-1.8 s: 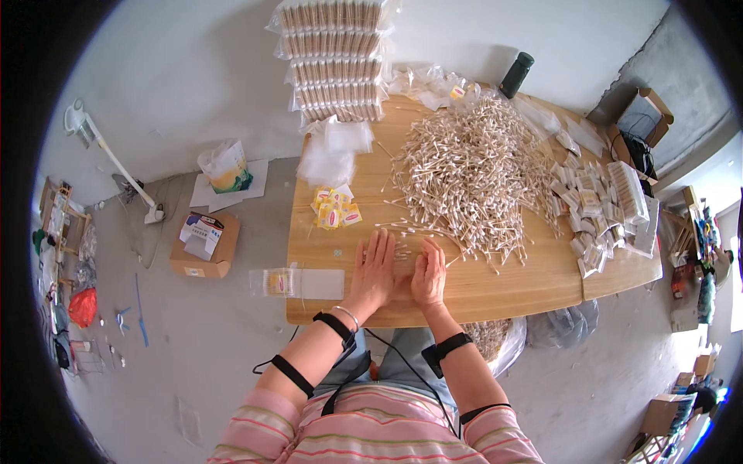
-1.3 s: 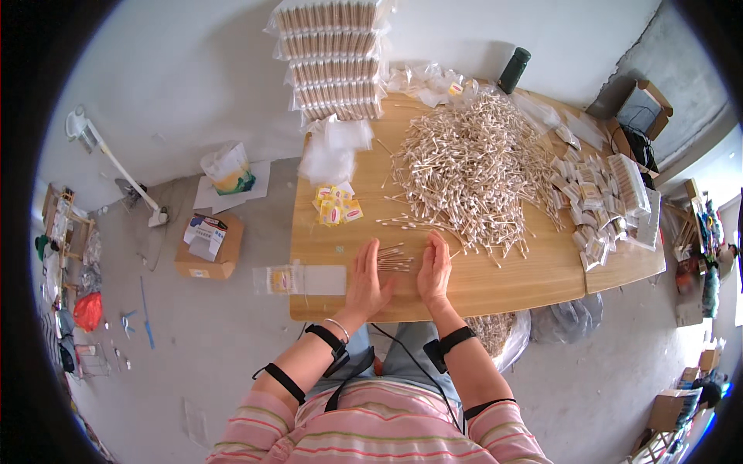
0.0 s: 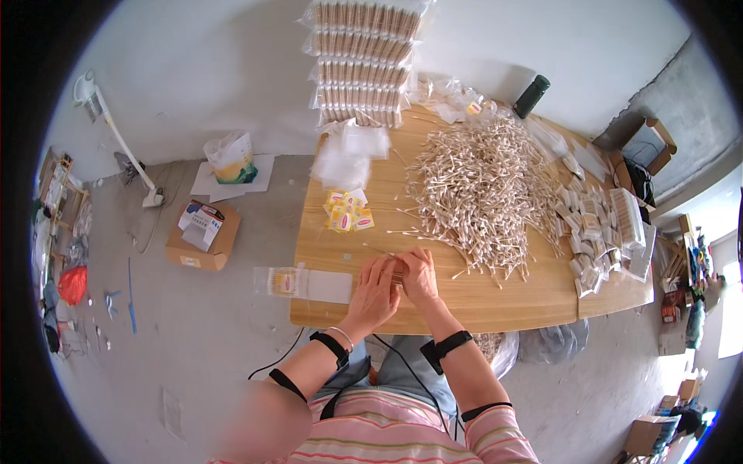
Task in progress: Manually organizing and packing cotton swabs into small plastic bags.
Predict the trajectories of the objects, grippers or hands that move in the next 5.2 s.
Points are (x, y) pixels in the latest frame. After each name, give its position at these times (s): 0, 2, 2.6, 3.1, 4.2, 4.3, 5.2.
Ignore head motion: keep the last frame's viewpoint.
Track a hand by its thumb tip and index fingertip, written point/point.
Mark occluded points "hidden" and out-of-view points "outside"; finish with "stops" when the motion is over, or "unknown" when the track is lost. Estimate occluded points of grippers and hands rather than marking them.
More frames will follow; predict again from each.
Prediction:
small bunch of cotton swabs: (396, 273) (398, 280) (397, 279) (399, 277) (398, 269) (401, 276) (373, 272)
left hand: (395, 288)/(393, 262) (406, 295)/(393, 260) (406, 289)/(387, 257) (402, 289)/(389, 263) (409, 278)/(396, 243) (407, 290)/(397, 255) (354, 262)/(353, 245)
right hand: (404, 259)/(400, 253) (403, 239)/(403, 233) (435, 257)/(432, 248) (431, 274)/(429, 257) (422, 271)/(427, 258) (425, 270)/(429, 256) (366, 283)/(380, 250)

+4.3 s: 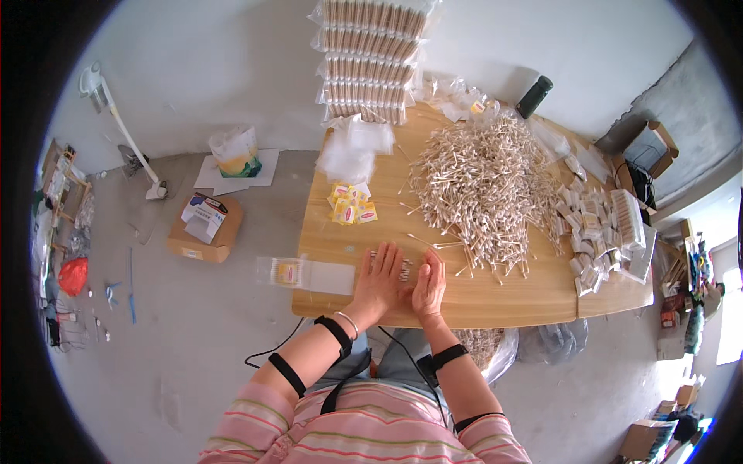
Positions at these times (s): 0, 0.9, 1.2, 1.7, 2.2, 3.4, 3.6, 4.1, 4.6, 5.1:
small bunch of cotton swabs: (401, 270) (373, 265) (379, 272) (370, 271) (370, 269) (370, 271) (363, 272) (376, 271) (368, 270) (365, 270)
left hand: (406, 284)/(396, 249) (354, 254)/(354, 239) (346, 252)/(351, 236) (346, 251)/(357, 238) (345, 250)/(353, 234) (345, 247)/(355, 232) (341, 246)/(354, 231) (377, 309)/(372, 265) (346, 251)/(347, 233) (337, 249)/(342, 233)
right hand: (424, 264)/(428, 251) (366, 276)/(380, 244) (403, 253)/(418, 234) (365, 287)/(383, 252) (366, 280)/(384, 251) (382, 264)/(391, 242) (353, 299)/(370, 261) (404, 272)/(416, 250) (386, 257)/(396, 237) (381, 267)/(379, 252)

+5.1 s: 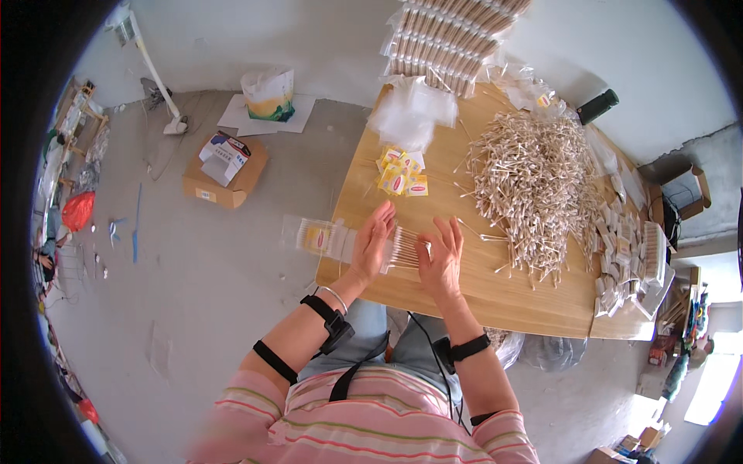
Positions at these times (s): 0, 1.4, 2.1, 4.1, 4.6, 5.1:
left hand: (381, 221)/(387, 202) (386, 221)/(391, 205) (392, 225)/(394, 209) (407, 251)/(409, 241) (414, 253)/(410, 247) (411, 254)/(413, 239)
right hand: (422, 247)/(424, 232) (433, 255)/(433, 250) (488, 306)/(490, 299) (436, 261)/(437, 256) (435, 261)/(435, 257) (420, 250)/(422, 246)

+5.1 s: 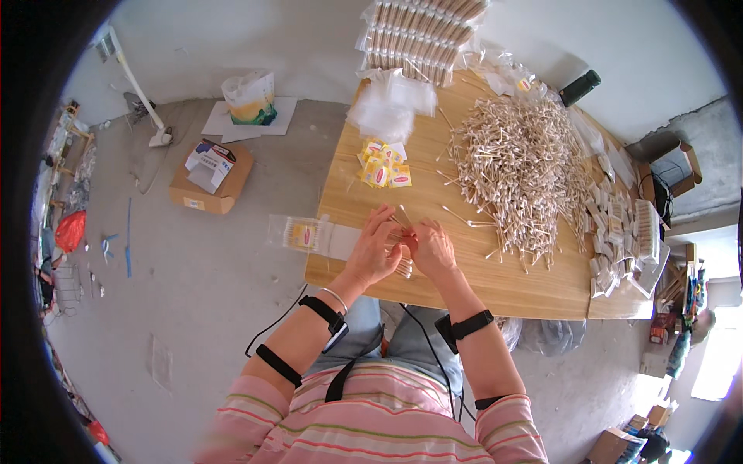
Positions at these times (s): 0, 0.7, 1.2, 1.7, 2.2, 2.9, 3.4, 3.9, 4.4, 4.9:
single cotton swab: hidden hidden (418, 231) (444, 249) (470, 261) hidden hidden hidden hidden hidden
left hand: (398, 245)/(398, 229) (381, 236)/(387, 210) (385, 237)/(388, 209) (409, 252)/(410, 211) (404, 253)/(400, 219) (375, 231)/(375, 211) (392, 242)/(394, 221) (399, 251)/(398, 227) (374, 235)/(369, 209) (382, 235)/(381, 211)
right hand: (407, 240)/(408, 237) (405, 239)/(404, 237) (421, 233)/(422, 228) (442, 251)/(447, 246) (463, 270)/(465, 268) (405, 284)/(426, 246) (390, 264)/(400, 228) (472, 219)/(474, 215) (414, 230)/(414, 222) outside

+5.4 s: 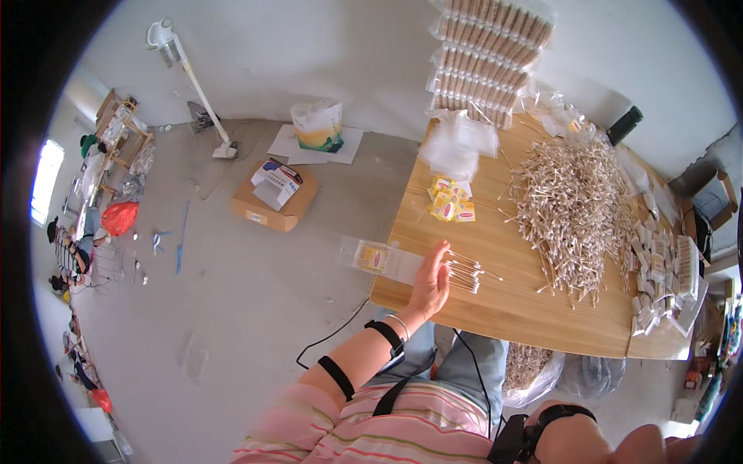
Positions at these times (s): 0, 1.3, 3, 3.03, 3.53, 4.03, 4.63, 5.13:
small bunch of cotton swabs: (463, 273) (458, 272) (452, 271) stops
left hand: (443, 266)/(445, 245) (439, 248)/(439, 230) (426, 253)/(430, 234) (423, 252)/(428, 234) (423, 240)/(430, 222) (428, 251)/(433, 231) stops

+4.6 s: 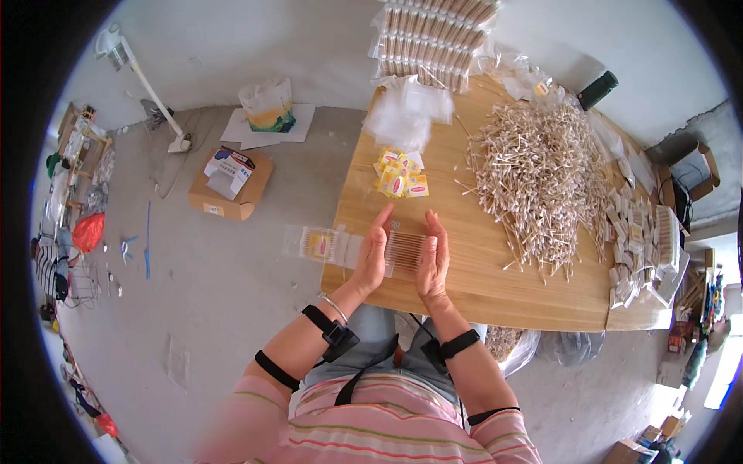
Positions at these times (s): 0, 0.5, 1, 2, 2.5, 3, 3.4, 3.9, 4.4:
left hand: (377, 228)/(390, 206) (376, 232)/(388, 209) (368, 223)/(381, 205) (374, 226)/(387, 207) (389, 289)/(388, 260) (392, 297)/(392, 263) (395, 295)/(392, 257) (403, 291)/(395, 250) (407, 285)/(395, 246)
right hand: (431, 238)/(430, 213) (429, 241)/(435, 215) (405, 335)/(401, 304) (387, 273)/(418, 233) (382, 279)/(417, 231) (381, 278)/(416, 232) (386, 277)/(416, 232) (387, 282)/(415, 232) unknown

